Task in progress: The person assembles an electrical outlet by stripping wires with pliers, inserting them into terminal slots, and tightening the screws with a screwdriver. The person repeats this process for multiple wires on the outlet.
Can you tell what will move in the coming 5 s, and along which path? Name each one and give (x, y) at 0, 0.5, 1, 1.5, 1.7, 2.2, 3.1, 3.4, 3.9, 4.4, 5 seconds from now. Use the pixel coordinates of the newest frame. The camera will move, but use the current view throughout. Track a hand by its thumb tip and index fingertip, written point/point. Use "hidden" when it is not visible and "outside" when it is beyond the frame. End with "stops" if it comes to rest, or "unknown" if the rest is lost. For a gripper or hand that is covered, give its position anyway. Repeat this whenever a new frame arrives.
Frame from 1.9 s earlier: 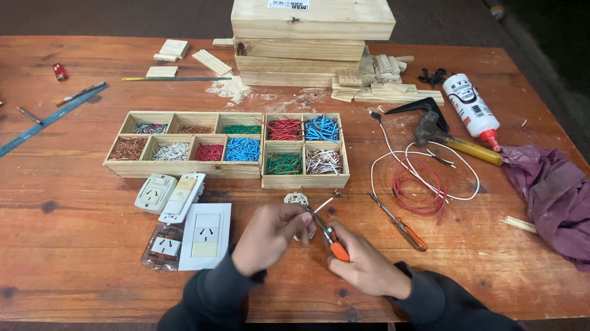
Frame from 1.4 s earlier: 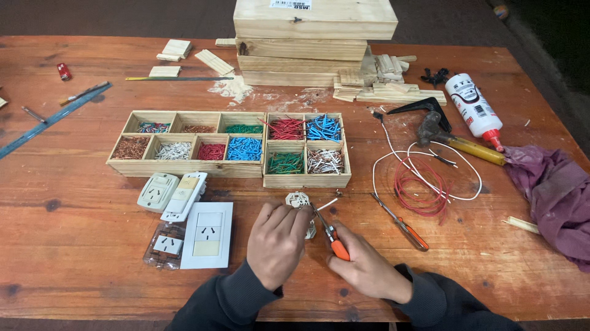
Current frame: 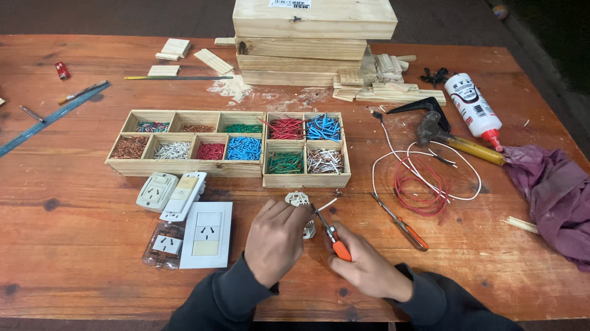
left hand: (299, 214)/(310, 216) (313, 214)/(311, 238) (314, 216)/(309, 218) (297, 220)/(313, 216) (308, 217)/(307, 226) (310, 218)/(309, 226) (311, 215)/(310, 210) (309, 215)/(310, 221) (308, 216)/(312, 219) (308, 217)/(309, 221) (312, 215)/(315, 214)

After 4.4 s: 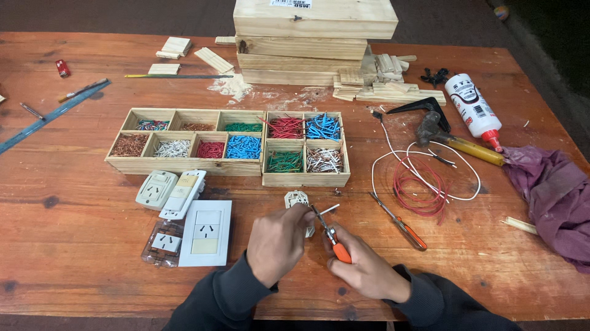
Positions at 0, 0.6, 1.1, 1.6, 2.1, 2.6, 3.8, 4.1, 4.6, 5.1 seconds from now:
orange-handled pliers: (335, 240) (335, 237) (336, 241) (337, 241) (336, 235) (364, 217) (329, 234) stops
short white wire: (321, 213) (322, 211) (318, 216) (315, 218) (314, 214) (299, 207) (309, 200) (316, 209) stops
left hand: (307, 216)/(308, 221) (310, 214)/(314, 213) (316, 214)/(312, 232) (315, 215)/(311, 234) (311, 215)/(310, 230) (293, 208)/(290, 231) (298, 207)/(297, 179) (311, 212)/(314, 186) (312, 213)/(310, 212) (315, 213)/(311, 217)
right hand: (330, 261)/(334, 256) (330, 261)/(333, 254) (329, 267)/(324, 256) (328, 266)/(329, 257) (327, 260)/(330, 251) (347, 231)/(342, 222) (319, 257)/(320, 250) (321, 254)/(326, 246) (325, 259)/(321, 245) (325, 259)/(318, 242)

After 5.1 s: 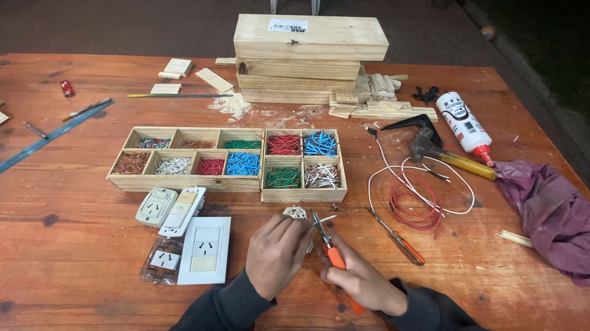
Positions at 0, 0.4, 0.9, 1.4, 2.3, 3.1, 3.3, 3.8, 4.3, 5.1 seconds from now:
orange-handled pliers: (332, 248) (333, 248) (331, 249) (329, 256) (331, 262) (332, 255) stops
left hand: (313, 227)/(310, 231) (313, 229)/(310, 231) (313, 229)/(309, 232) (310, 236)/(304, 246) (308, 241)/(297, 257) (308, 234)/(306, 232) (310, 236)/(303, 248) (311, 234)/(306, 231) (305, 229)/(302, 246) (304, 231)/(304, 234)
right hand: (325, 274)/(317, 256) (325, 272)/(327, 262) (325, 273)/(327, 262) (321, 277)/(323, 268) (324, 284)/(317, 269) (324, 278)/(328, 272) stops

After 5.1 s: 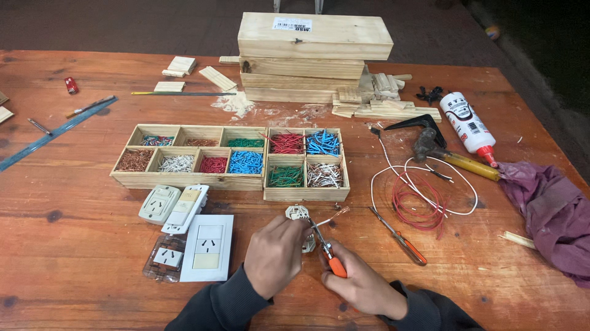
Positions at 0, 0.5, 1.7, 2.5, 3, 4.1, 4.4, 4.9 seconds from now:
orange-handled pliers: (332, 257) (333, 255) (333, 257) (334, 253) (335, 260) (360, 239) (334, 253) (335, 250)
left hand: (306, 230)/(306, 233) (315, 236)/(307, 228) (311, 232)/(307, 241) (310, 229)/(310, 224) (309, 225)/(309, 249) (302, 223)/(304, 243) (306, 224)/(306, 233) (314, 230)/(309, 235)
right hand: (324, 274)/(328, 270) (326, 270)/(321, 261) (325, 274)/(328, 268) (327, 271)/(329, 264) (325, 276)/(328, 271) (350, 256)/(352, 254) (331, 275)/(319, 253) (331, 273)/(331, 262)

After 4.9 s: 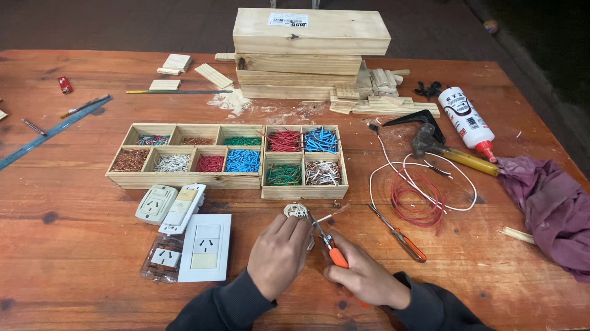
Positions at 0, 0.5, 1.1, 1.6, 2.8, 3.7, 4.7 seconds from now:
orange-handled pliers: (333, 248) (333, 249) (333, 256) (333, 258) (333, 254) (356, 236) (369, 226)
short white wire: (322, 220) (321, 221) (320, 222) (321, 224) (312, 227) (280, 223) (298, 211)
left hand: (311, 229)/(307, 234) (314, 230)/(306, 234) (312, 232)/(307, 254) (312, 229)/(300, 252) (303, 231)/(294, 258) (275, 225)/(273, 255) (289, 218)/(290, 244)
right hand: (329, 271)/(329, 260) (328, 271)/(331, 262) (326, 281)/(323, 268) (323, 280)/(324, 270) (321, 279)/(319, 263) (343, 258)/(337, 242) (354, 235)/(360, 205)

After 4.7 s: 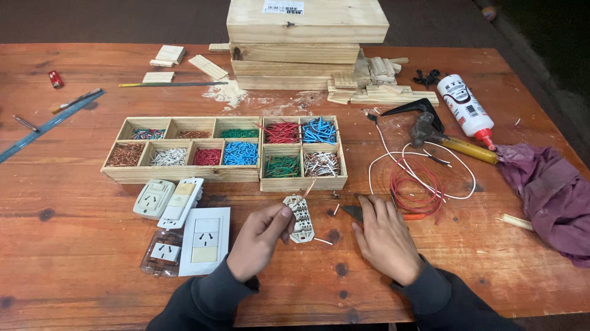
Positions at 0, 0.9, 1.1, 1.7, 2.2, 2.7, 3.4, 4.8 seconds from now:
short white wire: (298, 202) (313, 222) (313, 227) (315, 224) (315, 226) (315, 226) (316, 224) (319, 222)
left hand: (289, 209)/(290, 235) (308, 225)/(307, 224) (310, 228)/(304, 233) (306, 226)/(308, 221) (307, 223)/(301, 228) (306, 225)/(307, 225) (307, 222)/(305, 225) (302, 222)/(310, 220)
right hand: (354, 225)/(359, 195) (314, 215)/(326, 244) (314, 224)/(327, 250) (319, 217)/(326, 244) (321, 220)/(326, 244) (322, 221)/(327, 246) (323, 220)/(327, 245) (331, 212)/(336, 240)

